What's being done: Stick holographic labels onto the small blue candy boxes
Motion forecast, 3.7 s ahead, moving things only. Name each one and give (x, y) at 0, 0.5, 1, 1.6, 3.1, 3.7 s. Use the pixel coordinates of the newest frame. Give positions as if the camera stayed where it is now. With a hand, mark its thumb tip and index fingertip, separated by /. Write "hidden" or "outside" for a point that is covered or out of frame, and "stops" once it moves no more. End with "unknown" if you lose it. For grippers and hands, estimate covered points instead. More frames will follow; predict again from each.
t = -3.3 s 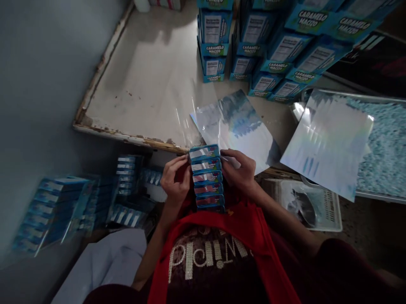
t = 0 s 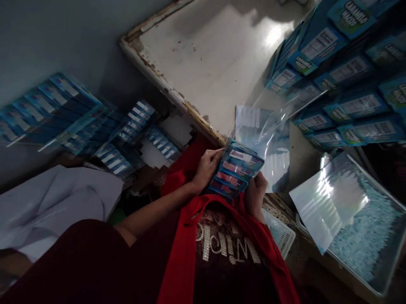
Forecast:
bundle of labelled blue candy boxes: (235, 171) (236, 166) (237, 166) (234, 166) hidden (232, 163)
clear plastic bag: (265, 135) (257, 129) (263, 131) (258, 135) hidden (244, 129)
left hand: (223, 152)/(226, 152) (220, 161)/(224, 152) (222, 156)/(226, 156) (218, 164)/(222, 162) unknown
right hand: (246, 171)/(242, 177) (248, 174)/(255, 167) (253, 171)/(252, 169) (247, 176)/(243, 175) (261, 160)/(271, 145) (239, 103)/(259, 87)

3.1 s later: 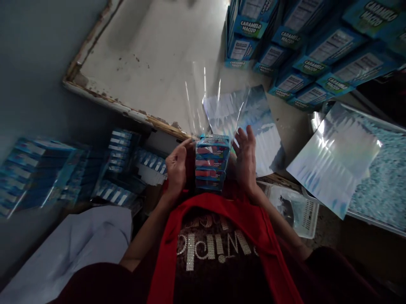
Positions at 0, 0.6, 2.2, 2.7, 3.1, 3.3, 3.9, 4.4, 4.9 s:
bundle of labelled blue candy boxes: hidden (212, 163) (208, 166) (205, 163) (183, 114) (173, 106) (177, 105) stops
clear plastic bag: hidden (209, 124) (211, 127) (205, 131) (183, 73) (166, 81) (170, 83) (169, 86) (171, 87)
right hand: (240, 149)/(247, 128) (187, 102)/(203, 75) (224, 188)/(222, 159) (210, 192)/(225, 162) unknown

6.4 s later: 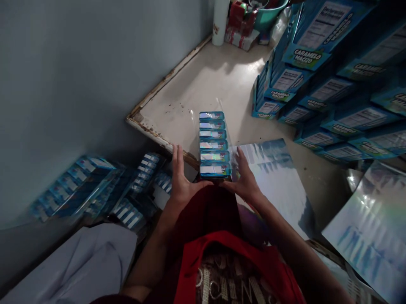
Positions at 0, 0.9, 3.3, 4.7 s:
bundle of labelled blue candy boxes: (214, 145) (213, 147) (158, 192) hidden
clear plastic bag: (213, 135) (212, 139) (157, 189) hidden
holographic label sheet: (274, 187) (274, 187) (274, 187) (295, 143)
left hand: (214, 182)/(184, 147) (209, 179)/(199, 163) (163, 195)/(146, 182) (257, 113)/(255, 120)
right hand: (216, 182)/(234, 147) (225, 182)/(225, 175) (221, 249)/(217, 232) (286, 105)/(275, 115)

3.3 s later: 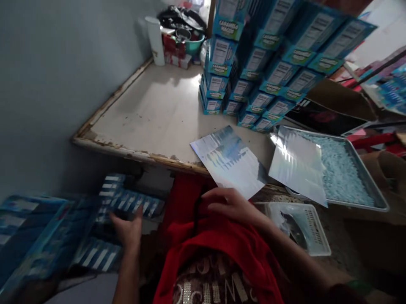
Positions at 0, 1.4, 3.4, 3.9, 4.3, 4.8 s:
holographic label sheet: (230, 162) (227, 115) (179, 102) (179, 102) (179, 102) (201, 97)
tall stack of blue candy boxes: (225, 38) (225, 38) (191, 7) (145, 70) (142, 69) (140, 66)
left hand: (141, 204)/(116, 200) (201, 101)/(201, 107) unknown
right hand: (207, 207)/(201, 199) (217, 94)/(213, 102) (211, 11)/(211, 59) (164, 78)/(163, 102) (166, 81)/(166, 107) (177, 58)/(187, 82)

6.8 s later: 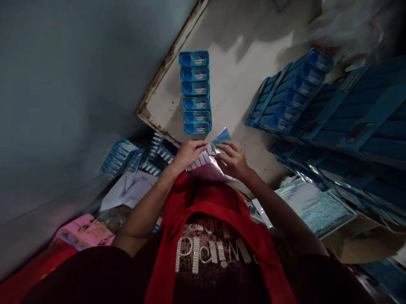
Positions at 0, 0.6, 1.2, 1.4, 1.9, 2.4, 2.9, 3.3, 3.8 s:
holographic label sheet: (213, 159) (216, 155) (217, 147) stops
holographic label: hidden (215, 153) (220, 134) (215, 119) (183, 58) (178, 51) (184, 57) (188, 61) (183, 50)
holographic label: hidden (225, 163) (241, 154) (231, 140) (196, 81) (196, 82) (196, 81) (196, 80) (192, 71)
left hand: (206, 148)/(212, 146) (208, 144)/(212, 144) (202, 129)/(217, 131) (207, 116)/(203, 123) (176, 54)/(173, 58) (164, 44)/(162, 51) (174, 54)/(172, 56) (180, 57)/(176, 59) (167, 56)/(175, 71)
right hand: (216, 157)/(213, 157) (219, 160)/(220, 163) (233, 129)/(239, 133) (221, 116)/(228, 120) (192, 51)/(198, 60) (182, 38)/(193, 60) unknown

